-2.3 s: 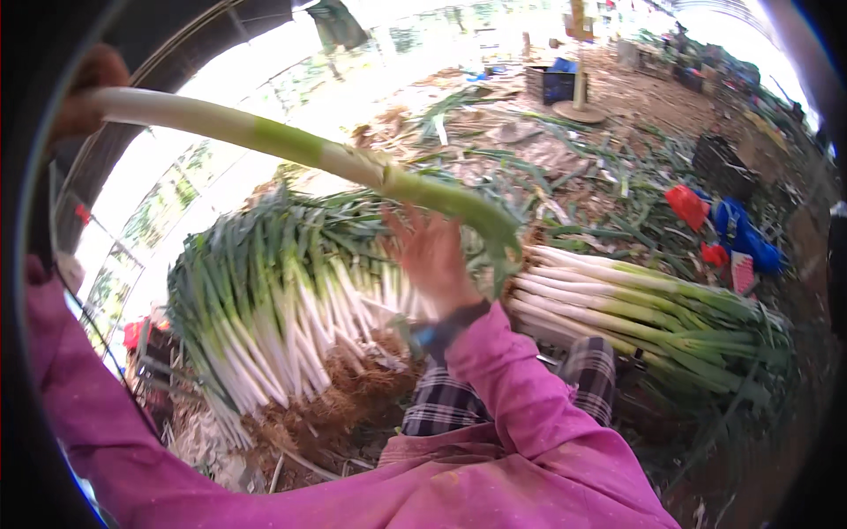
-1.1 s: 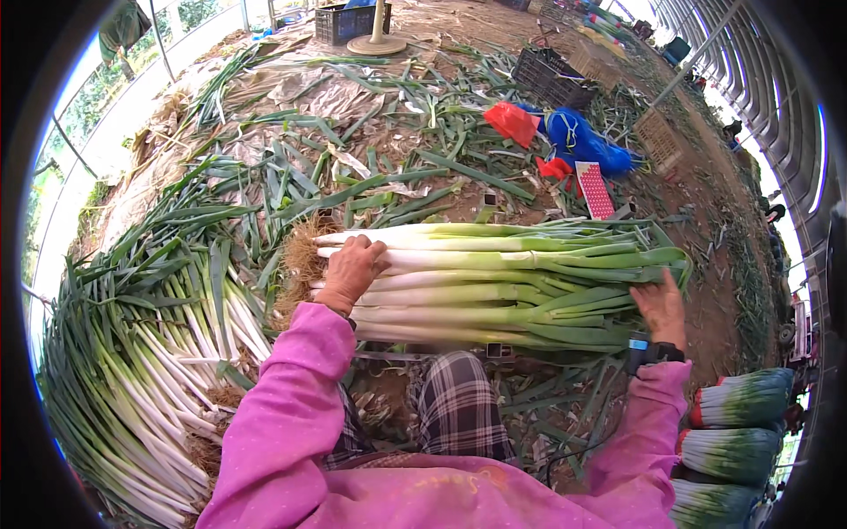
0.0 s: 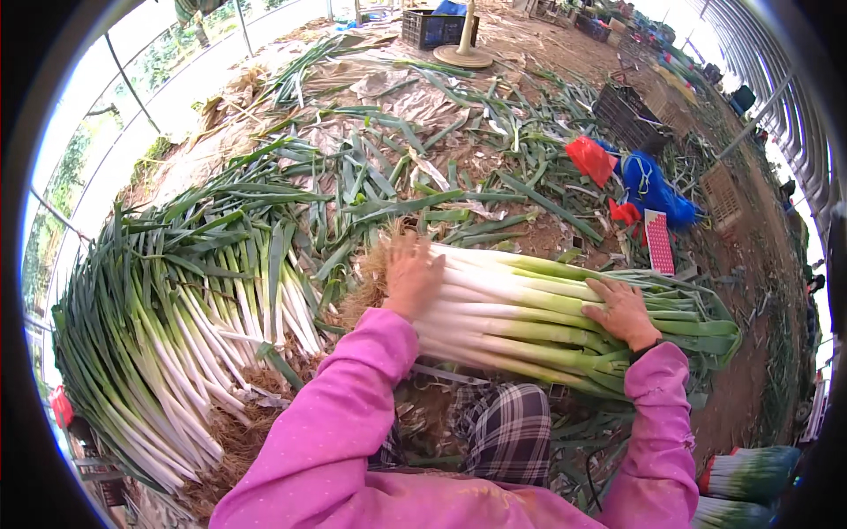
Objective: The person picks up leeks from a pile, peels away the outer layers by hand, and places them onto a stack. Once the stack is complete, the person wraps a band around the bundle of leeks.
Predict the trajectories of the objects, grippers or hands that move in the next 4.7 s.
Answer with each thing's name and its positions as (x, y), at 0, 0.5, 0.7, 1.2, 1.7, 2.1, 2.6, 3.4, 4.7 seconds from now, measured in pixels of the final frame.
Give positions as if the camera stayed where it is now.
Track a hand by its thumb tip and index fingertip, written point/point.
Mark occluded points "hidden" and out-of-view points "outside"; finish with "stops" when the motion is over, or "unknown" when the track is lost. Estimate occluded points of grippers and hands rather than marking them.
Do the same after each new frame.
slender leek: hidden hidden hidden hidden hidden (148, 379) (175, 332) (534, 266) hidden
left hand: (438, 255)/(423, 240) (434, 270)/(418, 249) (400, 250)/(391, 234) (419, 256)/(413, 236) (412, 264)/(409, 264) (252, 336)/(242, 319) (169, 394)/(160, 389) (492, 262)/(491, 261) (299, 259)/(298, 239)
right hand: (584, 308)/(592, 277) (582, 310)/(589, 276) (583, 315)/(592, 280) (587, 317)/(595, 274) (574, 312)/(586, 275) (594, 297)/(598, 264) (602, 302)/(608, 268) (583, 316)/(596, 277) (577, 309)/(591, 273)

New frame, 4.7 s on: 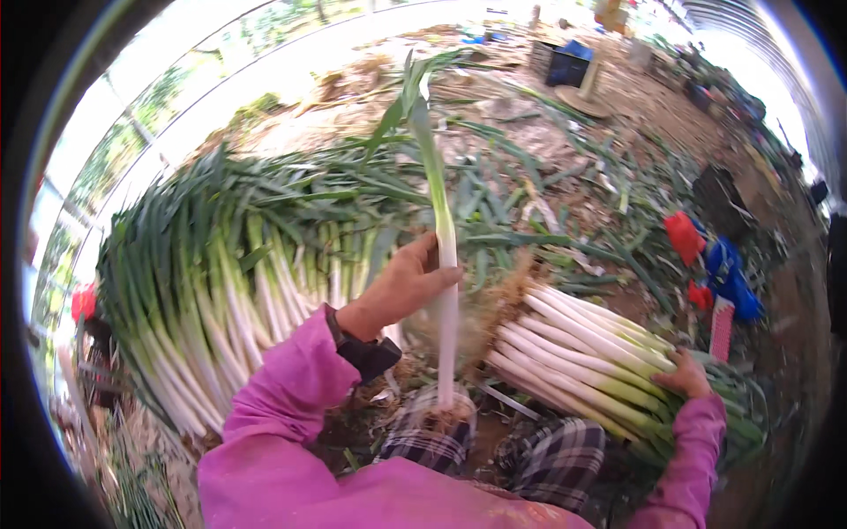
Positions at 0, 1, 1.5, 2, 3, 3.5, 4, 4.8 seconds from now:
white and green leek: (443, 225) (630, 332) hidden hidden hidden hidden hidden hidden
white and green leek: hidden hidden hidden (241, 291) (280, 293) (413, 378) (657, 312) (634, 323)
left hand: (456, 268)/(455, 247) (581, 310)/(584, 300) (601, 308)/(590, 297) (298, 320)/(288, 314) (315, 364)/(315, 354) outside (467, 341)/(470, 314) (561, 294)/(567, 288)
right hand: (652, 378)/(670, 348) (668, 367)/(673, 358) (709, 374)/(703, 365) (710, 335)/(711, 328) (542, 339)/(535, 324) (492, 229)/(445, 235) (805, 286)/(783, 241) (721, 369)/(730, 351)

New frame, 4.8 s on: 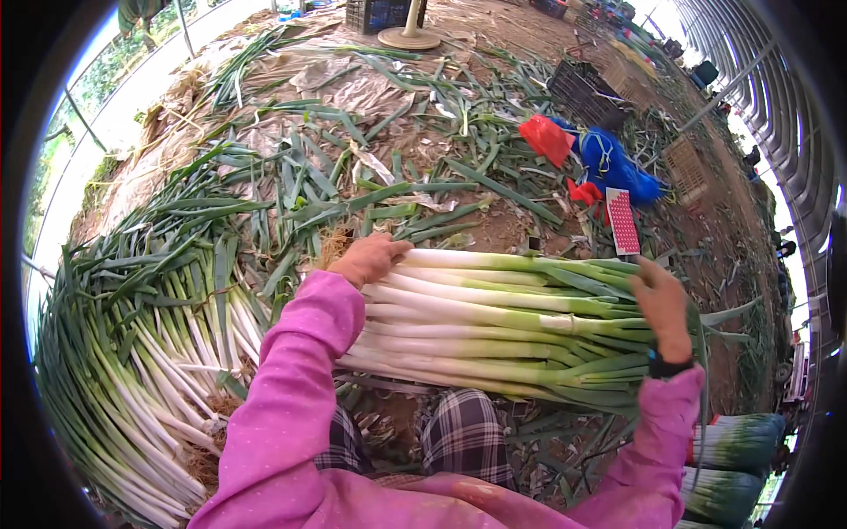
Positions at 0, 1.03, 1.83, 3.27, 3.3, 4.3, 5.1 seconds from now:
white and green leek: (496, 261) (523, 264) hidden hidden hidden hidden hidden
white and green leek: hidden hidden (141, 355) (249, 215) (290, 209) (514, 260) (507, 261)
left hand: (402, 255)/(409, 245) (389, 247)/(388, 240) (172, 369)/(164, 363) (257, 211)/(259, 180) (298, 210)/(293, 161) (471, 257)/(484, 239) (423, 251)/(416, 238)
right hand: (631, 282)/(638, 257) (698, 305)/(696, 292) (577, 300)/(572, 268) (560, 309)/(568, 276) (559, 311)/(568, 278) (571, 282)/(574, 251) (556, 266)/(562, 245)

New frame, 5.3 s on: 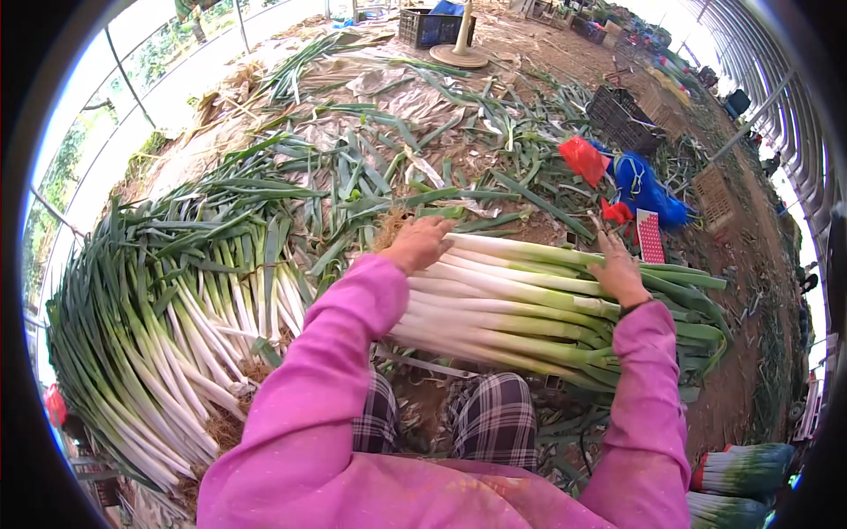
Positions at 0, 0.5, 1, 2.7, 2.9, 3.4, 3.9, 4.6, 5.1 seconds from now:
left hand: (456, 243)/(453, 225) (450, 282)/(445, 260) (453, 286)/(444, 250) (442, 282)/(421, 246) (441, 279)/(422, 244) (439, 282)/(419, 253) (427, 289)/(410, 258) (336, 281)/(327, 252) (244, 404)/(237, 401)
right hand: (592, 266)/(601, 237) (585, 291)/(583, 273) (586, 273)/(585, 269) (557, 302)/(586, 261) unknown

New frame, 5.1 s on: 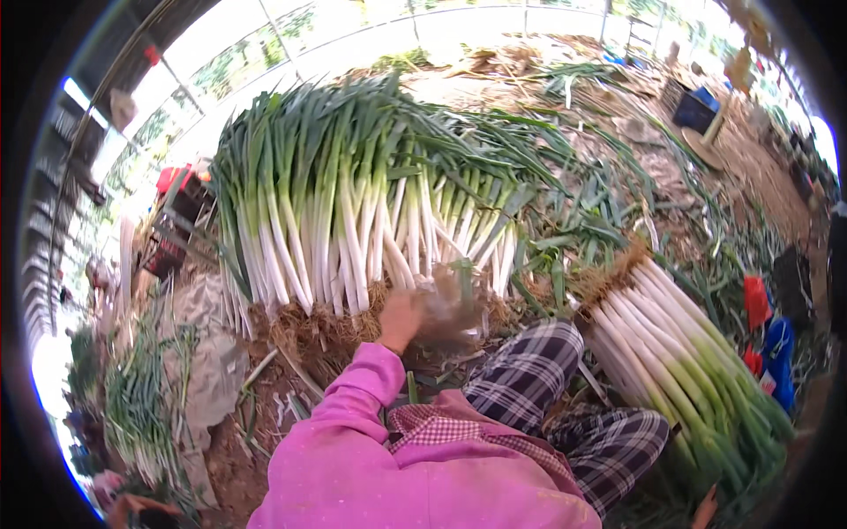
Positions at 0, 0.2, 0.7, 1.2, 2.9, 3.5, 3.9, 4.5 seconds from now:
white and green leek: hidden (321, 219) (363, 207) (693, 223) hidden hidden hidden hidden
white and green leek: hidden hidden hidden hidden (357, 213) (369, 211) (651, 235) (697, 377)
left hand: (421, 299)/(413, 292) (337, 276)/(325, 272) (385, 242)/(379, 238) (669, 282)/(674, 250) (356, 245)/(347, 235) (359, 240)/(352, 226) (632, 297)/(642, 231) (668, 347)/(673, 342)
right hand: (712, 484)/(723, 481) (714, 464)/(728, 469) (705, 504)/(716, 506) (694, 444)/(706, 440) (708, 390)/(717, 367) (709, 394)/(726, 376) (684, 337)/(704, 320) (709, 439)/(725, 427)

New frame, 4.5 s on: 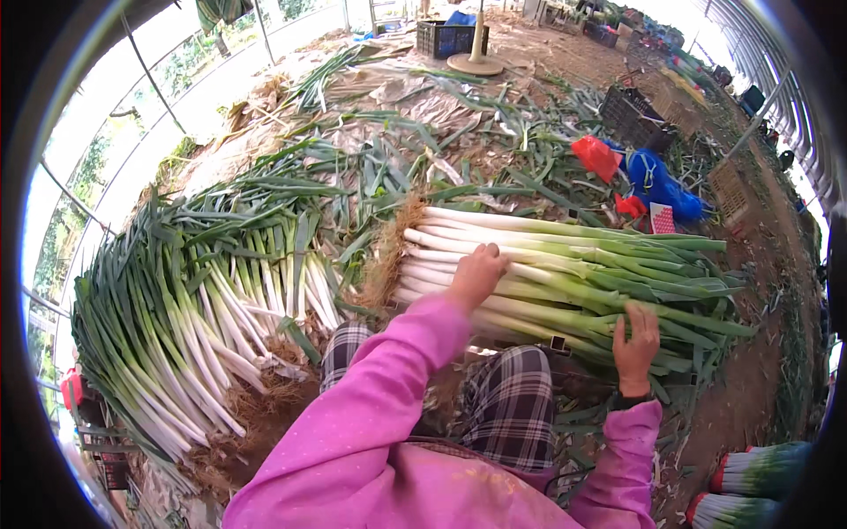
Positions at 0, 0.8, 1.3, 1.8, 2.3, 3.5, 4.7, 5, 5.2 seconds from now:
white and green leek: (549, 278) (518, 268) (518, 268) hidden hidden hidden hidden hidden hidden
white and green leek: hidden hidden hidden (172, 367) (175, 345) (542, 290) (553, 333) (529, 327) (569, 320)
left hand: (504, 266)/(506, 258) (452, 256)/(435, 229) (448, 252)/(434, 227) (226, 332)/(216, 324) (204, 354)/(207, 356) (506, 284)/(524, 267) (491, 332)/(515, 311) (491, 332)/(516, 316) (504, 332)/(529, 311)
right hand: (616, 318)/(626, 296) (579, 295)/(580, 263) (574, 288)/(577, 255) (594, 275)/(587, 241) (601, 274)/(597, 242) (656, 315)/(653, 301) (676, 349)/(660, 358) (687, 316)/(670, 319) (702, 329)/(703, 320)

